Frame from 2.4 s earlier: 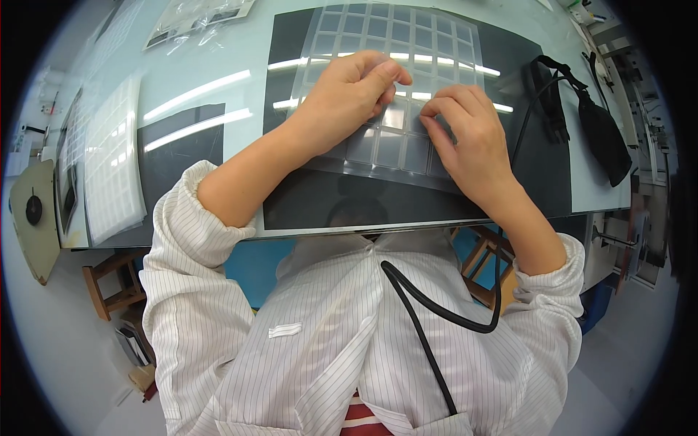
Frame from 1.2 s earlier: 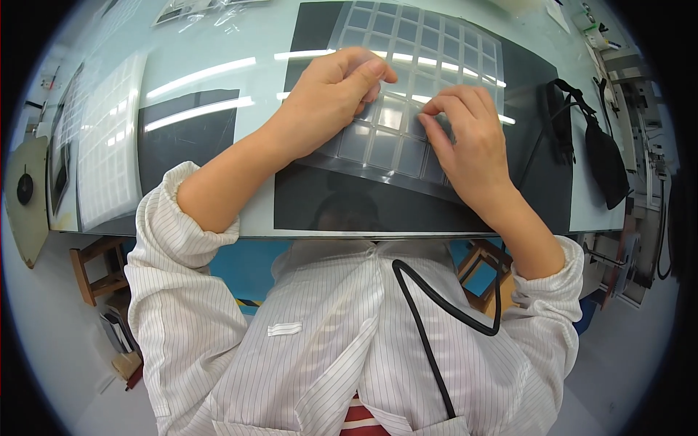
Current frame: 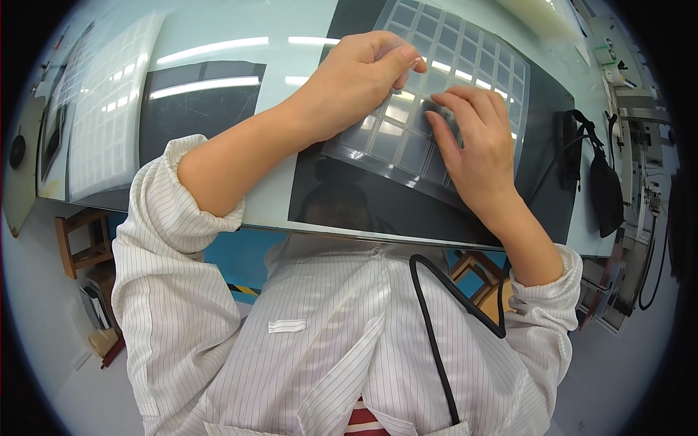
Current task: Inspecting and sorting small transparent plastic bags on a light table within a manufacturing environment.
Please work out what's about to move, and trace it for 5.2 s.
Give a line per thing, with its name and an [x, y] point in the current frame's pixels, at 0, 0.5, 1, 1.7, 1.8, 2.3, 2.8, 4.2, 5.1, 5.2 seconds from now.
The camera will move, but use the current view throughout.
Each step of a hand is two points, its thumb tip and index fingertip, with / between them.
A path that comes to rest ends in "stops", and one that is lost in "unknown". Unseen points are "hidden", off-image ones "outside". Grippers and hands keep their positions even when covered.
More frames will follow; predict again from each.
bunch of small clear film pieces: [412, 60] [417, 60] [387, 36] [407, 50] [396, 38] [391, 32] [391, 31] [413, 84] [412, 74] [413, 74]
left hand: [421, 54]/[422, 72] [442, 63]/[436, 78] [398, 36]/[403, 54] [425, 53]/[420, 67] [419, 43]/[417, 61] [392, 24]/[397, 43] [398, 23]/[402, 41] [440, 52]/[440, 73] [424, 56]/[418, 85] [423, 57]/[417, 85]
right hand: [438, 117]/[442, 106] [450, 81]/[450, 71] [413, 101]/[413, 89] [441, 57]/[438, 49] [432, 55]/[430, 48] [393, 95]/[393, 82] [396, 86]/[394, 75] [429, 87]/[434, 77] [410, 143]/[408, 132] [409, 143]/[406, 131]

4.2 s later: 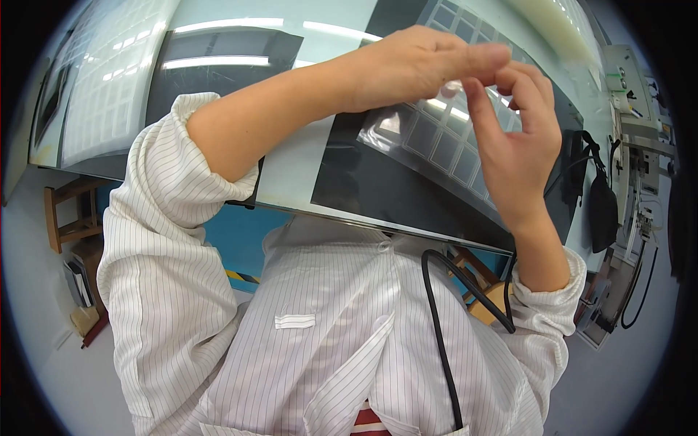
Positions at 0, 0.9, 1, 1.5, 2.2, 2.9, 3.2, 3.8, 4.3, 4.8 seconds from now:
bunch of small clear film pieces: [454, 83] [452, 73] [453, 73] [463, 87] [450, 78] [452, 78] [470, 116] [456, 98] [454, 101] [468, 135]
left hand: [489, 59]/[478, 77] [468, 59]/[454, 85] [468, 59]/[453, 85] [489, 78]/[471, 91] [475, 90]/[460, 108] [477, 94]/[460, 110] [496, 147]/[481, 133] [485, 122]/[466, 129] [482, 124]/[464, 131] [492, 178]/[477, 152]
right hand: [472, 88]/[479, 81] [439, 139]/[441, 128] [438, 139]/[439, 127] [461, 129]/[464, 116] [460, 153]/[464, 142] [460, 152]/[466, 141] [492, 151]/[501, 139] [479, 170]/[484, 160] [477, 166]/[481, 158] [490, 172]/[501, 167]

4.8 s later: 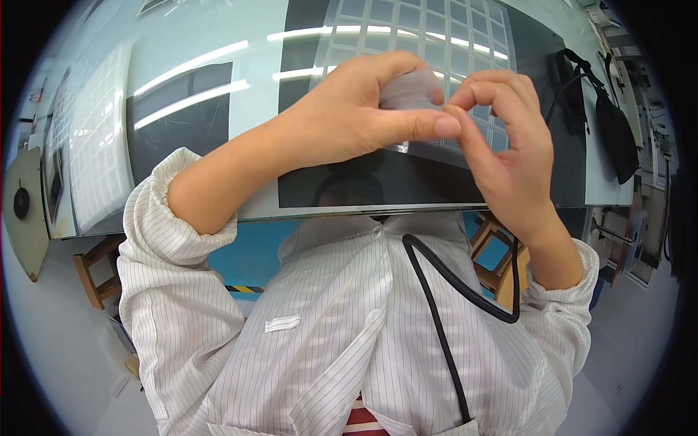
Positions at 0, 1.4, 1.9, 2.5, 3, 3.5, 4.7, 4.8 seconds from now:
bunch of small clear film pieces: [410, 90] [396, 75] [399, 76] [404, 85] [404, 84] [415, 98] [409, 88] [411, 87]
left hand: [450, 127]/[432, 105] [432, 90]/[428, 99] [431, 91]/[424, 105] [438, 103]/[432, 111] [437, 100]/[428, 112] [450, 120]/[438, 116] [441, 104]/[432, 114] [444, 107]/[435, 114]
right hand: [453, 122]/[461, 111] [469, 133]/[468, 118] [471, 127]/[473, 117] [492, 135]/[493, 123] [491, 145]/[494, 136] [481, 146]/[486, 135] [512, 149]/[515, 142] [509, 150]/[514, 142]

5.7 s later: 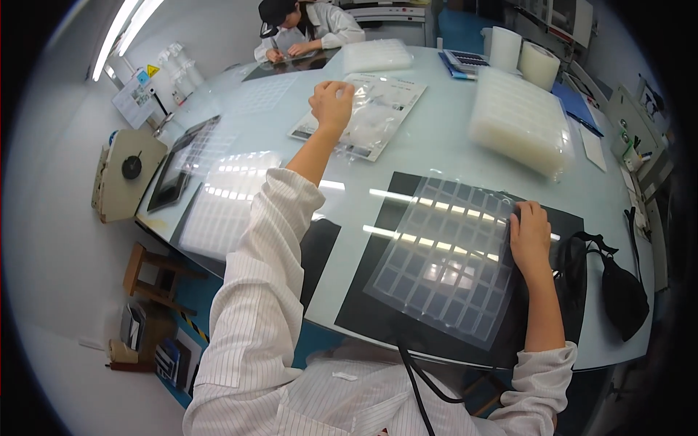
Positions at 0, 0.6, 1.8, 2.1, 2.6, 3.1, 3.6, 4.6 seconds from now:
clear gridded plastic sheet: [449, 253] [459, 251] [468, 254] [472, 254] [459, 258] [234, 225] [233, 201] [228, 195]
left hand: [351, 88]/[343, 87] [396, 195]/[394, 182] [441, 216]/[419, 188] [454, 216]/[439, 198] [431, 194]/[432, 198] [207, 170]/[218, 156] [192, 189]/[200, 180] [304, 156]/[298, 142]
right hand: [515, 217]/[521, 204] [526, 205]/[529, 201] [582, 195]/[586, 191] [585, 193]/[590, 191] [571, 191]/[574, 189] [495, 214]/[496, 197] [488, 221]/[488, 205] [481, 226]/[481, 212]

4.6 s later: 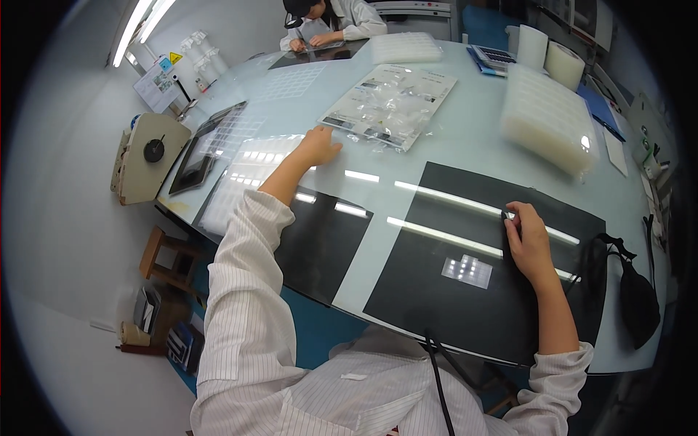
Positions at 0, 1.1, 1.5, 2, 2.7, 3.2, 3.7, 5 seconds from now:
left hand: [337, 144]/[331, 130] [401, 138]/[398, 128] [382, 71]/[376, 67] [394, 71]/[386, 63] [393, 99]/[392, 96] [385, 99]/[380, 90] [384, 145]/[379, 144] [518, 118]/[522, 100]

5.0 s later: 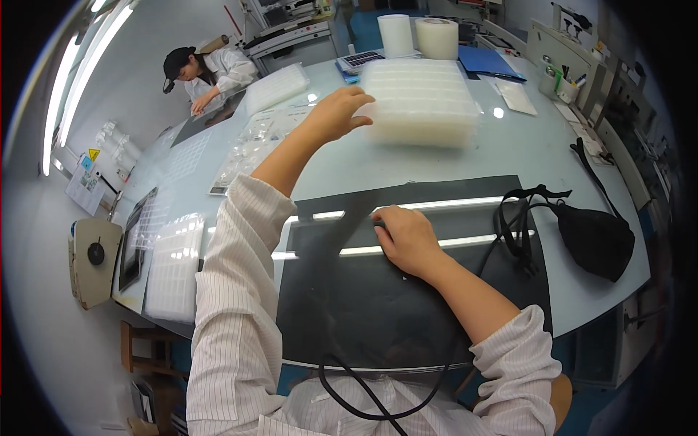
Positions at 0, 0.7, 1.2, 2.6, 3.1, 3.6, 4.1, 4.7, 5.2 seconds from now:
batch of translucent gridded plastic sheets: [418, 87] [414, 94] [385, 139] [395, 176] [409, 175] [369, 139] [374, 227] [384, 239] [383, 245]
left hand: [371, 120]/[371, 99] [344, 85]/[353, 76] [291, 173]/[302, 158] [335, 232]/[337, 215] [353, 129]/[346, 127] [270, 125]/[266, 96] [286, 169]/[279, 155] [313, 192]/[300, 175] [357, 217]/[354, 195]
right hand: [381, 228]/[380, 218] [379, 220]/[378, 211] [438, 162]/[462, 146] [458, 127]/[449, 125] [443, 134]/[449, 117] [433, 110]/[439, 52] [401, 152]/[408, 120] [422, 171]/[421, 164] [420, 174]/[419, 170]

